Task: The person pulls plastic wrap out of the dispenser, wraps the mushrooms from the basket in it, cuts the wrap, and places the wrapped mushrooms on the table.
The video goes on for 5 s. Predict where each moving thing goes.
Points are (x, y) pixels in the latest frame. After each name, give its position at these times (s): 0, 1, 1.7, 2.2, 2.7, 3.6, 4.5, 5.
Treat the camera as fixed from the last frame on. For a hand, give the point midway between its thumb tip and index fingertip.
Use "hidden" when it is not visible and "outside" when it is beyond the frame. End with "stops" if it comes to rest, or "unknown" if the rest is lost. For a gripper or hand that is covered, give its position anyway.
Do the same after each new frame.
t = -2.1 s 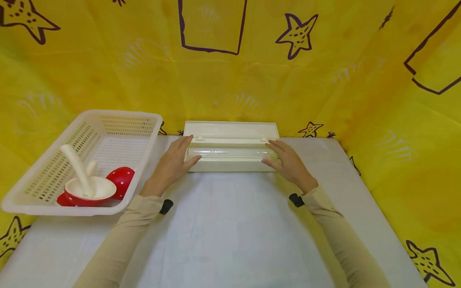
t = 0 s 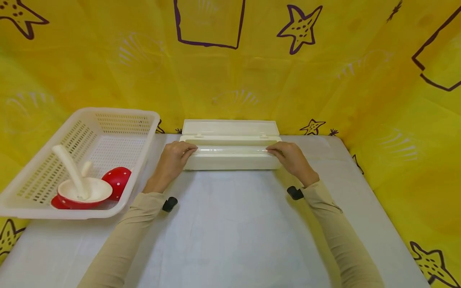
clear plastic wrap sheet: (231, 150) (232, 145) (233, 142) (233, 140) (233, 137) (234, 140) (233, 144) (234, 138)
left hand: (192, 149) (191, 140) (190, 134) (190, 129) (187, 126) (190, 129) (186, 136) (186, 124)
right hand: (266, 152) (269, 144) (272, 137) (274, 134) (276, 131) (276, 129) (277, 134) (278, 128)

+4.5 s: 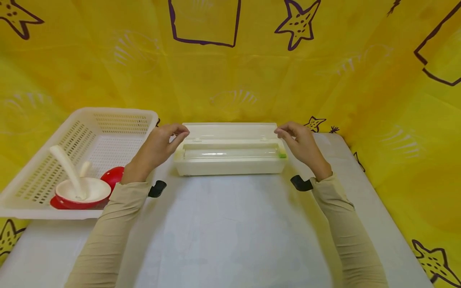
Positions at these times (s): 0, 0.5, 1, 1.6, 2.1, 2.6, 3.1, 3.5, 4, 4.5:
clear plastic wrap sheet: (231, 142) (232, 137) (232, 132) (232, 127) (233, 124) (232, 123) (232, 120) (233, 117) (234, 129) (234, 156)
left hand: (184, 135) (184, 123) (184, 115) (183, 106) (182, 103) (180, 97) (179, 91) (176, 85) (173, 108) (172, 144)
right hand: (275, 132) (277, 126) (277, 118) (278, 110) (280, 107) (282, 103) (284, 97) (289, 92) (294, 113) (299, 141)

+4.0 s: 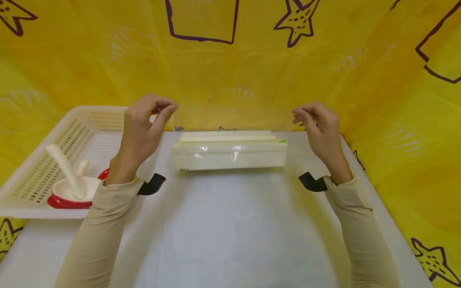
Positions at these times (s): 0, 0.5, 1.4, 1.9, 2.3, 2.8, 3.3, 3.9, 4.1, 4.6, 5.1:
clear plastic wrap sheet: (232, 128) (233, 155) (236, 185) (235, 196) (234, 200) (233, 202) (230, 206) stops
left hand: (171, 106) (169, 143) (170, 208) (176, 232) (178, 240) (183, 248) (186, 249) (172, 235) (156, 224) (115, 201) (101, 198)
right hand: (294, 111) (298, 140) (304, 196) (296, 216) (289, 229) (283, 232) (277, 232) stops

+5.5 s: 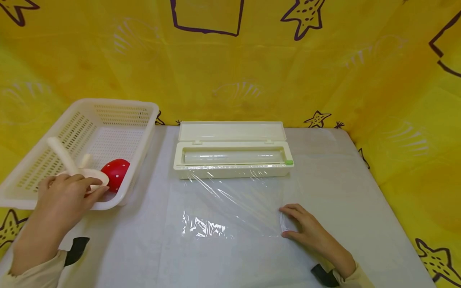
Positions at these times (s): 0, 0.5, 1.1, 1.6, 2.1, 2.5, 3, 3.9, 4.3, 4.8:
red-capped toy mushroom with long white stem: (77, 172) (79, 173) (90, 178) (96, 177) (122, 172) (158, 181) (195, 194) (229, 199) (234, 199) (229, 202)
left hand: (97, 189) (95, 193) (92, 192) (92, 192) (105, 193) (144, 199) (183, 210) (222, 213) (228, 218) (219, 216)

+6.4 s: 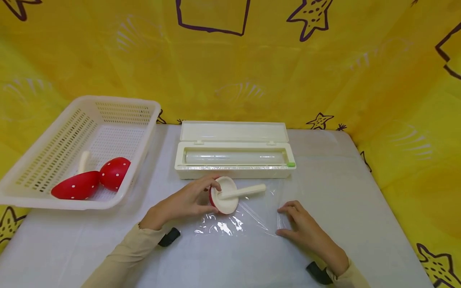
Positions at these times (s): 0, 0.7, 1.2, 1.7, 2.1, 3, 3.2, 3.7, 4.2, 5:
clear plastic wrap sheet: (236, 202) (235, 202) (235, 202) (234, 202) (235, 202) (235, 195) (235, 191) (236, 187) stops
left hand: (215, 203) (217, 199) (199, 207) (187, 238) (186, 231) (186, 211) (185, 206) (191, 194) (201, 184) (212, 185)
right hand: (276, 224) (275, 225) (276, 225) (272, 234) (274, 232) (277, 218) (278, 211) (274, 194) (264, 181) (242, 194)

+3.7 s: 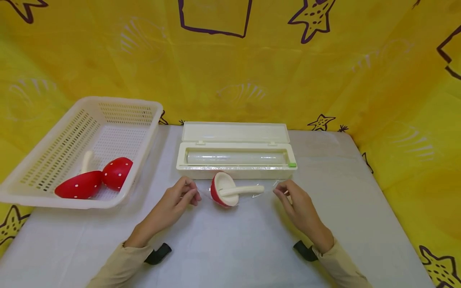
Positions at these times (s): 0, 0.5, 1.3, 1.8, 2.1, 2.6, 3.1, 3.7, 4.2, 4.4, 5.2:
clear plastic wrap sheet: (237, 188) (237, 186) (236, 187) (236, 189) (237, 189) (237, 187) (238, 183) stops
red-capped toy mushroom with long white stem: (228, 191) (228, 191) (229, 191) (229, 194) (230, 195) (229, 193) (229, 188) (231, 181) (228, 186) stops
left hand: (193, 194) (203, 185) (213, 185) (214, 185) (215, 184) (209, 178) (209, 176) (218, 186) (221, 188) stops
right hand: (275, 194) (265, 181) (243, 194) (242, 196) (244, 196) (246, 194) (247, 191) stops

